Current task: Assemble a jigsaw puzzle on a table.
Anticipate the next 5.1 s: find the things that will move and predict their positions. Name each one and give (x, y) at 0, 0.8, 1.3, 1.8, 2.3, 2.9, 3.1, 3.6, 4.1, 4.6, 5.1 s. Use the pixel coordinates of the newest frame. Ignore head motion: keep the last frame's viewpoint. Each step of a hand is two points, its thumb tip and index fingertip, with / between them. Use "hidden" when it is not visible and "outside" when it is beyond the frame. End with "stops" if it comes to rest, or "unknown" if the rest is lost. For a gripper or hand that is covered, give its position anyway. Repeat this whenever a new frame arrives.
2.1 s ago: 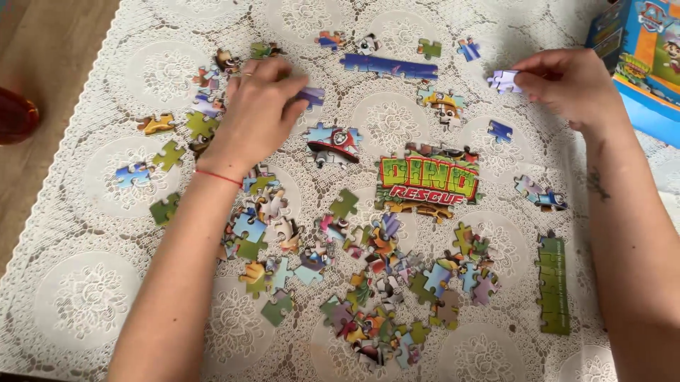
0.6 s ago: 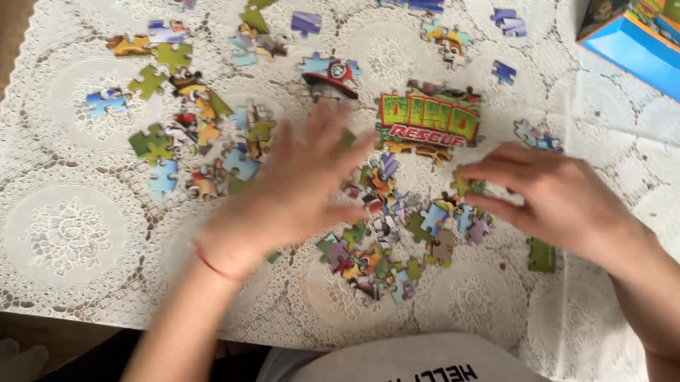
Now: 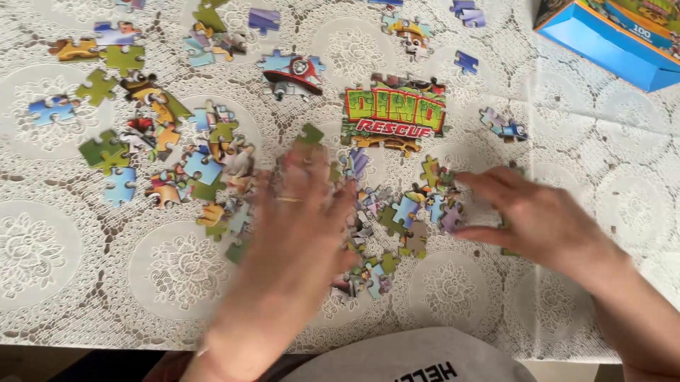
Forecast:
blue patterned puzzle piece: (405, 210) (404, 210) (403, 210) (414, 189) (407, 191) hidden hidden hidden hidden hidden hidden
olive green puzzle piece: hidden hidden hidden hidden hidden (377, 198) (401, 209) (454, 180) (387, 193) stops
left hand: (339, 244)/(329, 173) (327, 205)/(334, 182) (382, 219)/(383, 144) (344, 203)/(344, 195) (316, 189)/(301, 160) (366, 213)/(375, 158) (390, 227)/(394, 164) (366, 247)/(337, 143) (364, 307)/(370, 187) (300, 200)/(258, 127) (182, 195)/(160, 135)
right hand: (450, 230)/(452, 177) (407, 245)/(397, 216) (430, 195)/(419, 192) (432, 182)/(423, 176) (390, 305)/(370, 262) (416, 232)/(405, 177) (425, 213)/(414, 199) (465, 182)/(450, 170) (458, 198)/(454, 173) (438, 216)/(426, 192) (346, 311)/(311, 302)

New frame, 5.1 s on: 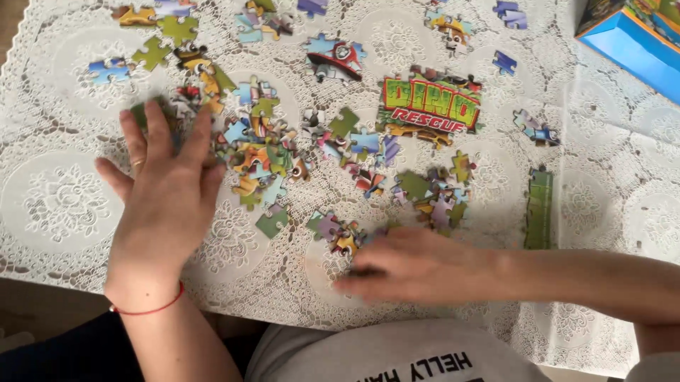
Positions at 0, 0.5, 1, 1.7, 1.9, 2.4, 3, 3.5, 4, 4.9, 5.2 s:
tan and pink puzzle piece with a puppy eye: hidden hidden hidden hidden hidden hidden (306, 162) (360, 124) (367, 127) (420, 129) (415, 141)
gray and tan puzzle piece: hidden hidden hidden hidden hidden hidden hidden hidden outside (389, 126) (395, 142)
left hand: (221, 168)/(209, 107) (283, 190)/(228, 110) (292, 233)/(260, 144) (295, 210)/(245, 90) (284, 215)/(227, 85) (247, 191)/(241, 176) (314, 179)/(304, 146) (210, 68)/(205, 33) outside (390, 133)/(400, 122) (391, 140)/(408, 138)
right hand: (370, 298)/(337, 284) (368, 229)/(326, 228) (323, 211)/(292, 169) (377, 196)/(377, 174) (341, 205)/(319, 174) (362, 206)/(363, 189) (326, 195)/(306, 152) (382, 117)/(371, 110) (385, 123)/(376, 116) (439, 124)/(430, 109) (429, 134)/(416, 122)

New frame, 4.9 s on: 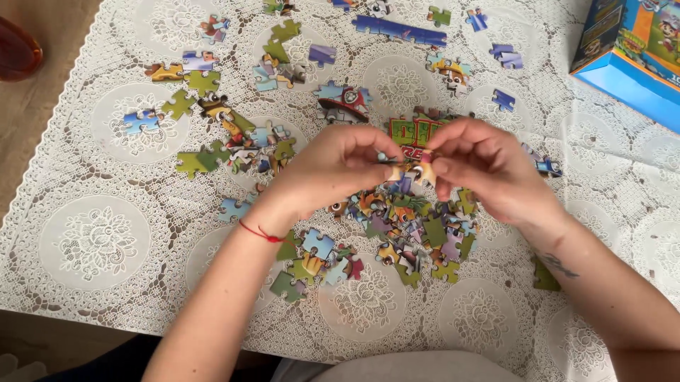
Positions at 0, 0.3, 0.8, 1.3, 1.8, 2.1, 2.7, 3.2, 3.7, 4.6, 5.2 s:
tan and pink puzzle piece with a puppy eye: (422, 171) (417, 181) (428, 166) (419, 169) (425, 163) (421, 161) (422, 158) (424, 160) (420, 169) (489, 144) (436, 156)
gray and tan puzzle piece: (391, 170) (397, 184) (397, 163) (402, 169) (392, 155) (395, 152) (407, 151) (392, 152) (407, 165) (426, 156) (402, 150)
left hand: (392, 176)/(401, 165) (394, 183)/(410, 180) (393, 161)/(408, 144) (398, 171)/(411, 141) (389, 159)/(398, 129) (390, 154)/(403, 136) (403, 153)/(409, 137) (392, 156)/(403, 136) (407, 172)/(413, 124) (431, 163)/(432, 133) (374, 120)/(414, 135)
right hand: (440, 167)/(430, 152) (430, 175)/(418, 164) (446, 157)/(448, 144) (433, 167)/(437, 151) (442, 162)/(446, 147) (435, 166)/(438, 153) (435, 161)/(441, 149) (433, 163)/(431, 138) (440, 170)/(431, 163) (485, 125)/(483, 130) (448, 149)/(429, 111)

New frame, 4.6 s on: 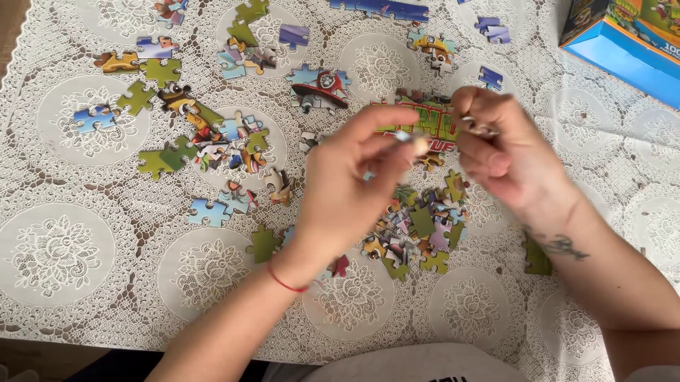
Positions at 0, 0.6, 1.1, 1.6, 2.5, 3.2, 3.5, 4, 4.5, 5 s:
tan and pink puzzle piece with a puppy eye: (477, 127) (423, 142) (416, 140) (412, 146) (431, 136) (317, 129) (321, 131) (321, 131) hidden hidden
gray and tan puzzle piece: (411, 143) (385, 139) (377, 131) (384, 137) (274, 85) (260, 148) (267, 141) hidden hidden hidden
brown and white puzzle piece with a bulldog eye: hidden hidden hidden hidden (316, 200) (316, 200) (349, 162) (412, 90) (427, 54) (428, 58)
left hand: (417, 151)/(416, 119) (353, 107)/(398, 121) (347, 102)/(386, 111) (374, 128)/(393, 122) (279, 95)/(290, 78) (262, 153)/(267, 143) (267, 145)/(273, 133) (285, 152)/(295, 130) (400, 59)/(409, 58) (403, 62)/(409, 57)
right hand: (473, 108)/(470, 113) (434, 135)/(413, 95) (434, 133)/(426, 123) (425, 142)/(419, 132) (446, 136)/(439, 125) (324, 123)/(327, 111) (310, 222)/(283, 191) (422, 87)/(420, 70) (436, 43)/(439, 41) (441, 38)/(442, 44)

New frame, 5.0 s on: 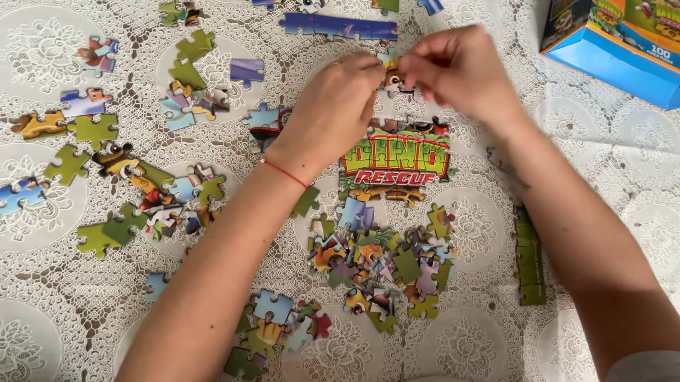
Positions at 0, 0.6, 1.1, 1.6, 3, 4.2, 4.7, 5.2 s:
brown and white puzzle piece with a bulldog eye: (395, 82) (406, 81) (409, 87) stops
left hand: (366, 93)/(373, 88) (387, 110)/(387, 82) (394, 108)/(400, 68) (357, 107)/(357, 54) (356, 293)/(347, 249) (214, 226)/(201, 217) (284, 219)/(262, 181) (311, 274)/(293, 242)
right hand: (406, 61)/(408, 67) (435, 103)/(406, 95) (476, 47)/(460, 28) (501, 59)/(495, 33) (381, 285)/(377, 256) (398, 288)/(410, 273) (395, 274)/(409, 255) (354, 264)/(326, 238)

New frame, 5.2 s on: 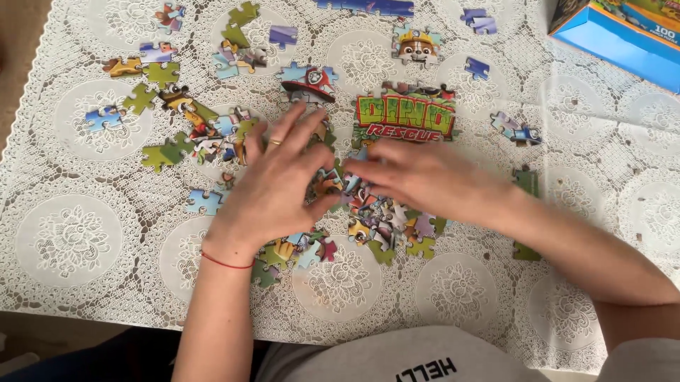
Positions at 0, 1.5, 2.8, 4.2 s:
tan and pink puzzle piece with a puppy eye: (316, 127) (316, 127) (301, 142) (294, 138)
pink and light blue puzzle piece: hidden (316, 116) (290, 135) (276, 137)
left hand: (335, 201)/(321, 170) (289, 172)/(304, 145) (290, 159)/(288, 131) (287, 154)/(276, 138)
right hand: (372, 198)/(349, 173) (330, 129)/(311, 108) (314, 156)/(302, 131) (309, 148)/(301, 129)

